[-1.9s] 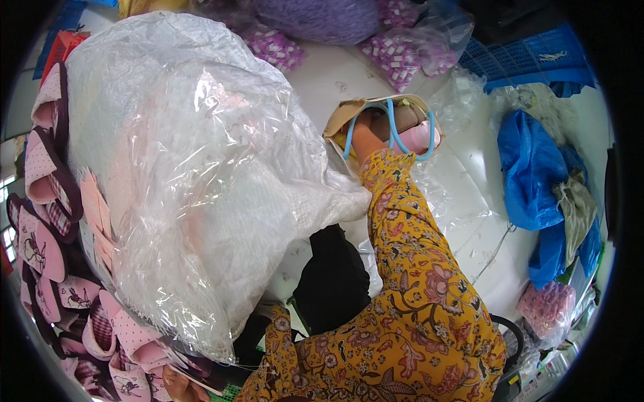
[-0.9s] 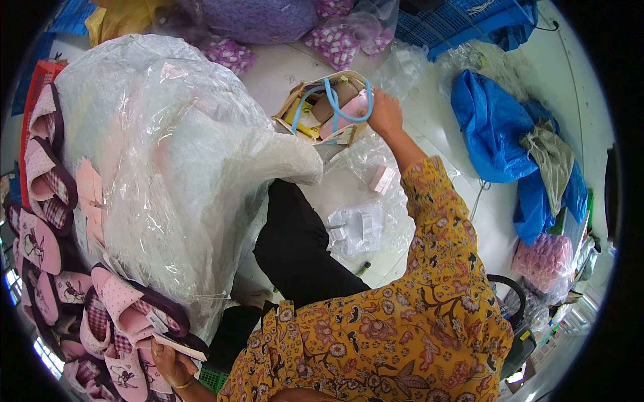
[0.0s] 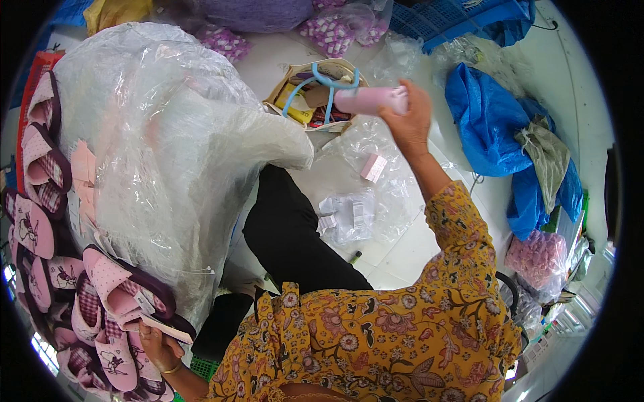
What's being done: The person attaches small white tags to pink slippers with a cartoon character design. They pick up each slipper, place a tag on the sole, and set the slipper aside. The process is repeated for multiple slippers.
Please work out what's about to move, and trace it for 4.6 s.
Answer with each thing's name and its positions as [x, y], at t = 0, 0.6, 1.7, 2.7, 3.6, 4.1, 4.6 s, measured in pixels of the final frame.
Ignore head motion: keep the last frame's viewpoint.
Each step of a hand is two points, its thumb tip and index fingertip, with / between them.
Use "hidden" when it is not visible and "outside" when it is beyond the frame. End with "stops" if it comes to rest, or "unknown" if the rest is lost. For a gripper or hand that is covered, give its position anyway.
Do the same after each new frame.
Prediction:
pink bottle: [371, 100] [431, 84] [408, 103] stops
beige tote bag with blue handles: [314, 97] [314, 97] [318, 99] [329, 104] [329, 105] [373, 102] [373, 103]
bunch of pink and white paper tags: [166, 329] [163, 326] [164, 337] [167, 345] [174, 341] [184, 329] [185, 326]
left hand: [152, 327]/[151, 316] [149, 325]/[149, 313] [149, 331]/[148, 315] [155, 339]/[153, 325] [157, 336]/[157, 323] [168, 333]/[170, 324] [168, 331]/[171, 324]
right hand: [383, 108]/[400, 82] [440, 85]/[464, 83] [377, 95]/[379, 93] [335, 123]/[338, 120] [325, 125]/[332, 126] [317, 123]/[326, 122] [317, 124]/[326, 123]

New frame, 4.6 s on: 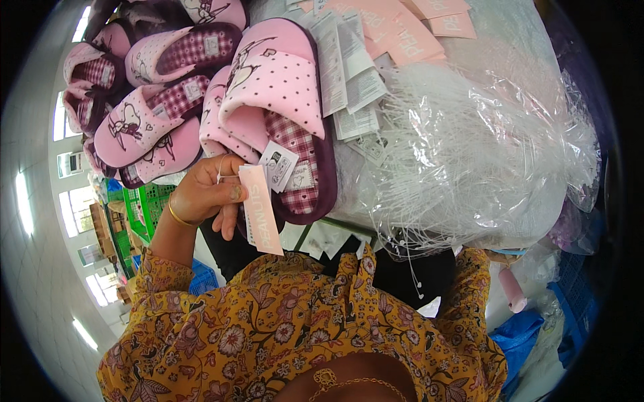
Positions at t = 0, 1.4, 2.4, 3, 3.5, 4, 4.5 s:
bunch of pink and white paper tags: [261, 208] [283, 208] [291, 199] [289, 209] [291, 207] [298, 205] [301, 199]
small thread snips: hidden [513, 309] hidden [267, 159] [273, 158] [284, 153] [332, 149]
left hand: [238, 191]/[247, 184] [263, 195]/[273, 191] [256, 159]/[264, 152] [258, 159]/[263, 150] [260, 158]/[264, 152] [260, 158]/[264, 154] [255, 158]/[262, 149]
right hand: [477, 209]/[479, 216] [504, 303]/[503, 295] [259, 191]/[287, 163] [262, 173]/[290, 161] [271, 171]/[295, 158] [286, 166]/[304, 152] [320, 183]/[354, 143]

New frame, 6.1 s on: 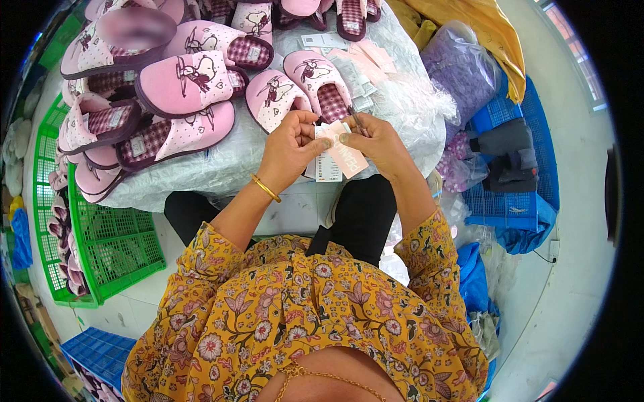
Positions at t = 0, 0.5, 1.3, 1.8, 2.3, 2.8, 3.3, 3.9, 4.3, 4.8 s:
bunch of pink and white paper tags: [337, 152] [332, 170] [296, 188] [289, 194] [284, 193] [292, 174] [296, 175] [282, 170] [288, 156] [290, 144]
small thread snips: [355, 117] [288, 160] [109, 305] [373, 63] [407, 56] [406, 61] [404, 66] stops
small white label: hidden hidden hidden hidden hidden hidden [308, 152] [361, 74] hidden hidden
left hand: [327, 141]/[318, 122] [322, 158]/[325, 156] [290, 182]/[287, 183] [280, 182]/[282, 180] [277, 182]/[279, 181] [275, 165]/[279, 160] [280, 167]/[285, 161] [267, 157]/[275, 153] [273, 146]/[280, 142] [289, 154]/[296, 140]
right hand: [341, 138]/[339, 129] [342, 159]/[347, 141] [128, 304]/[108, 283] [372, 71]/[378, 68] [401, 60]/[408, 61] [378, 72]/[377, 62] [310, 167]/[308, 160] [356, 76]/[360, 78] [323, 97]/[320, 80] [293, 155]/[299, 122]

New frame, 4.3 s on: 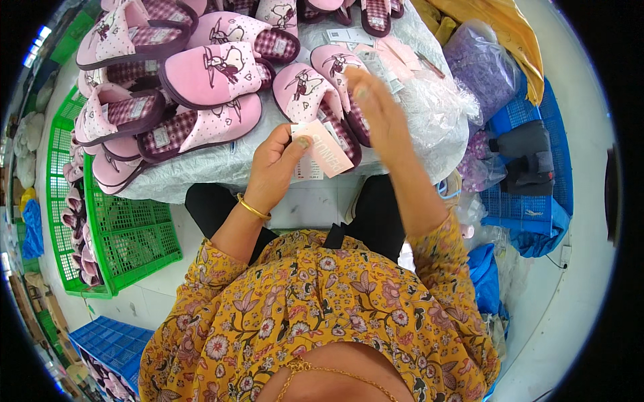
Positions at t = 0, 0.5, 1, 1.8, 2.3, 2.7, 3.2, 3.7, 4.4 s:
bunch of pink and white paper tags: [319, 150] [322, 138] [394, 126] [405, 101] [390, 186] [377, 215] [362, 220] [355, 191] [364, 182]
thin clear plastic tag fastener: hidden hidden hidden hidden [397, 210] [388, 186] [392, 170] [377, 193] [376, 187]
left hand: [305, 139]/[311, 135] [321, 147]/[328, 134] [402, 113]/[410, 109] [413, 85]/[415, 82] [397, 168]/[406, 170] [385, 214]/[389, 211] [369, 221]/[371, 220] [360, 188]/[361, 186] [366, 189]/[363, 182]
right hand: [358, 92]/[353, 75] [326, 148]/[332, 116] [437, 166]/[450, 164] [466, 215]/[464, 214] [396, 212]/[401, 213] [401, 191]/[382, 180] [398, 177]/[391, 166] [378, 197]/[388, 180] [375, 192]/[391, 177]

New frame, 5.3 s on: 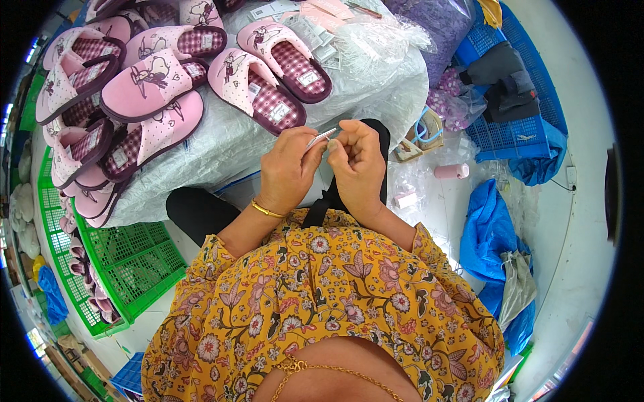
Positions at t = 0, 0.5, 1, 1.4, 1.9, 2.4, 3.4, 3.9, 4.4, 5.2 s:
bunch of pink and white paper tags: [320, 139] [321, 152] [321, 152] [319, 156] [317, 151] [321, 157] [309, 157] [316, 154] [324, 151] [318, 160]
left hand: [320, 147]/[318, 136] [323, 157]/[318, 148] [315, 160]/[321, 148] [303, 152]/[316, 147] [310, 154]/[319, 144] [314, 160]/[319, 147] [300, 148]/[307, 145] [309, 156]/[316, 144] [310, 164]/[320, 146] [291, 152]/[310, 139]
right hand: [331, 144]/[343, 125] [333, 150]/[333, 139] [338, 150]/[338, 140] [342, 152]/[341, 142] [333, 156]/[332, 145] [333, 158]/[330, 145] [332, 158]/[333, 150] [330, 157]/[328, 147] [331, 160]/[331, 146] [336, 160]/[337, 151]

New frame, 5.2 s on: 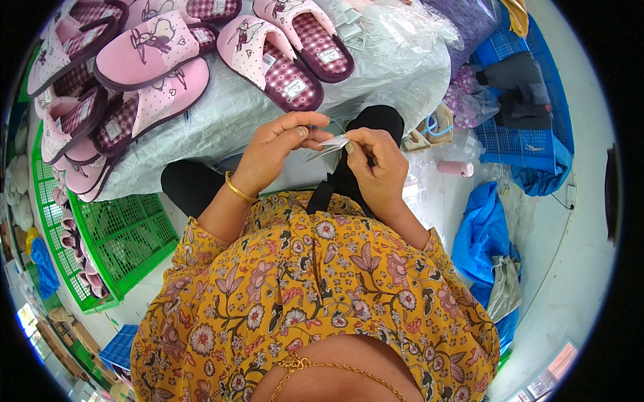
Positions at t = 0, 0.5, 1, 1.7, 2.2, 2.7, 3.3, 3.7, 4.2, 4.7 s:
bunch of pink and white paper tags: [331, 145] [337, 136] [344, 129] [328, 145] [327, 149] [326, 146] [330, 142] [331, 141] [329, 153] [337, 157]
thin clear plastic tag fastener: hidden hidden hidden hidden hidden hidden [321, 138] [322, 139] [338, 129] [340, 123]
left hand: [302, 133]/[324, 121] [295, 119]/[314, 108] [270, 108]/[282, 99] [318, 144]/[324, 134] [322, 144]/[325, 137] [312, 132]/[316, 132] [314, 134]/[318, 134] [314, 132]/[318, 133] [327, 124]/[331, 128] [327, 113]/[333, 120]
right hand: [350, 146]/[353, 138] [358, 145]/[362, 137] [378, 134]/[379, 122] [346, 147]/[343, 139] [340, 146]/[341, 137] [333, 147]/[337, 130] [331, 152]/[339, 127] [327, 158]/[337, 131] [344, 156]/[342, 124] [374, 141]/[341, 121]

